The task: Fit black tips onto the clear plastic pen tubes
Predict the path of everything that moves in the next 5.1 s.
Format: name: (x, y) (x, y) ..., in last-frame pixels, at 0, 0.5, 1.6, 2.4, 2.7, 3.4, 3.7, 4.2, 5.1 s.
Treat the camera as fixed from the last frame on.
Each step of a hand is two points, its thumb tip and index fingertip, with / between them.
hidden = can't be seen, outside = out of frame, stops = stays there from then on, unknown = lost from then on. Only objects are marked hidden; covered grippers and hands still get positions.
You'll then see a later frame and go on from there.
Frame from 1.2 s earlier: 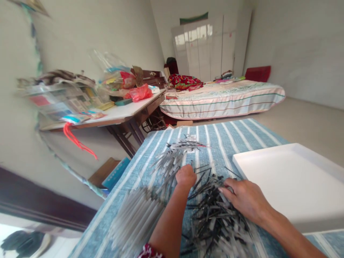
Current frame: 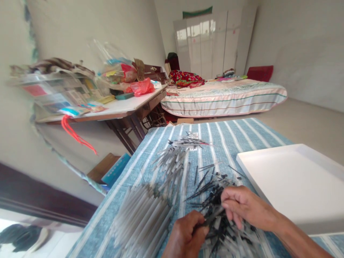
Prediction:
clear plastic pen tube: (211, 217) (209, 216) (210, 216) (210, 215) (211, 217) (196, 206) (197, 206) hidden hidden
left hand: (206, 228)/(206, 236) (204, 227)/(202, 235) (204, 228)/(202, 237) (203, 227)/(203, 236) (205, 229)/(206, 238) (206, 206)/(199, 200) (202, 201)/(200, 197) unknown
right hand: (222, 202)/(227, 211) (222, 205)/(225, 209) (221, 209)/(221, 206) (226, 195)/(222, 194) (223, 200)/(228, 208) (210, 242)/(218, 247) (202, 237)/outside (212, 220)/(217, 225) (229, 190)/(233, 192)

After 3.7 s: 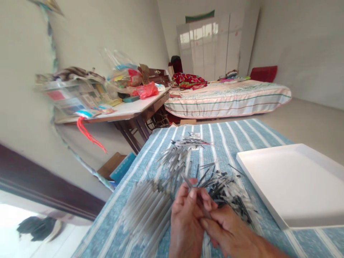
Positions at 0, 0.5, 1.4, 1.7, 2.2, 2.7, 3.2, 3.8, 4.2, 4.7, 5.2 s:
right hand: (200, 222)/(209, 242) (210, 211)/(215, 216) (226, 185)/(231, 187) (227, 183)/(231, 187) (221, 185)/(233, 200) (219, 192)/(228, 204) (219, 194)/(227, 205) (218, 198)/(220, 199) (219, 195)/(225, 204) (219, 199)/(219, 197) (221, 193)/(220, 193)

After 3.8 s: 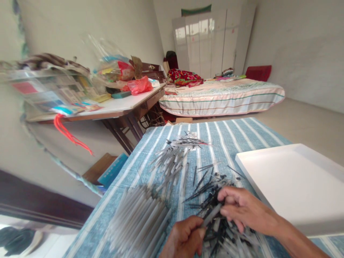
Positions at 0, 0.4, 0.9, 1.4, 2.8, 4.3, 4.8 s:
clear plastic pen tube: (211, 216) (211, 219) (212, 217) (211, 215) (188, 217) hidden hidden
left hand: (208, 230)/(208, 243) (206, 231)/(209, 244) (207, 228)/(209, 243) (205, 227)/(205, 246) (189, 210)/(190, 220) (191, 174)/(189, 174) (207, 225)/(208, 235)
right hand: (221, 208)/(223, 209) (221, 205)/(228, 214) (221, 209)/(221, 206) (223, 202)/(222, 201) (196, 254)/outside (223, 193)/(226, 197) (218, 196)/(231, 211)

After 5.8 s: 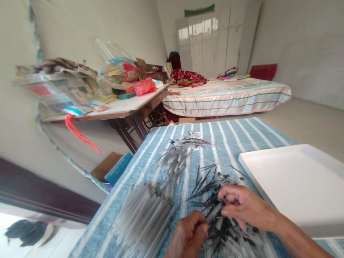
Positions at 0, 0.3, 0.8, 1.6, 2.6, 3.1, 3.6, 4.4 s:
clear plastic pen tube: (213, 214) (213, 213) (215, 215) (214, 213) (198, 199) (142, 202) hidden hidden
left hand: (206, 226)/(207, 237) (207, 225)/(207, 236) (209, 225)/(209, 237) (209, 224)/(210, 237) (201, 198)/(204, 199) (143, 196)/(146, 200) (148, 217)/(149, 220) (176, 179)/(173, 177)
right hand: (220, 206)/(225, 210) (221, 208)/(223, 209) (221, 204)/(226, 210) (221, 203)/(229, 212) (205, 225)/(210, 241) (215, 212)/(223, 221) (227, 192)/(232, 197) (229, 188)/(229, 192)

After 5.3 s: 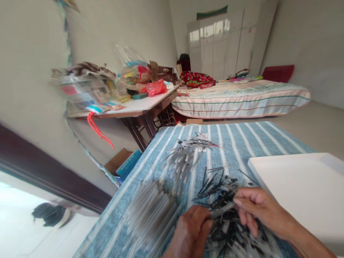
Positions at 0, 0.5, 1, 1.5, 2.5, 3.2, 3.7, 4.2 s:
clear plastic pen tube: (220, 211) (220, 211) (220, 211) (221, 212) (166, 200) (211, 206) (198, 205) (155, 189)
left hand: (210, 220)/(213, 228) (210, 222)/(213, 229) (210, 221)/(213, 231) (212, 221)/(213, 232) (169, 204)/(169, 211) (214, 205)/(214, 202) (197, 191)/(197, 194) (156, 186)/(159, 187)
right hand: (234, 201)/(240, 213) (232, 206)/(233, 208) (232, 199)/(238, 212) (233, 203)/(236, 208) (244, 182)/(252, 195) (219, 239)/(226, 254) (210, 245)/outside (226, 206)/(236, 216)

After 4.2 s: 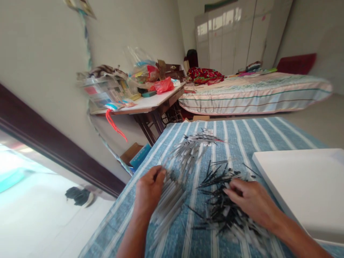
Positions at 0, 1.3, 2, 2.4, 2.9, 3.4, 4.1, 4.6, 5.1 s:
clear plastic pen tube: hidden hidden (221, 195) (221, 199) (219, 198) (218, 198) (218, 195) (197, 196) (196, 182)
right hand: (226, 192)/(234, 201) (236, 179)/(243, 187) (228, 183)/(239, 199) (228, 193)/(235, 204) (227, 192)/(232, 199) (226, 192)/(230, 195) (229, 187)/(231, 188) (237, 177)/(241, 184) (218, 198)/(225, 204)

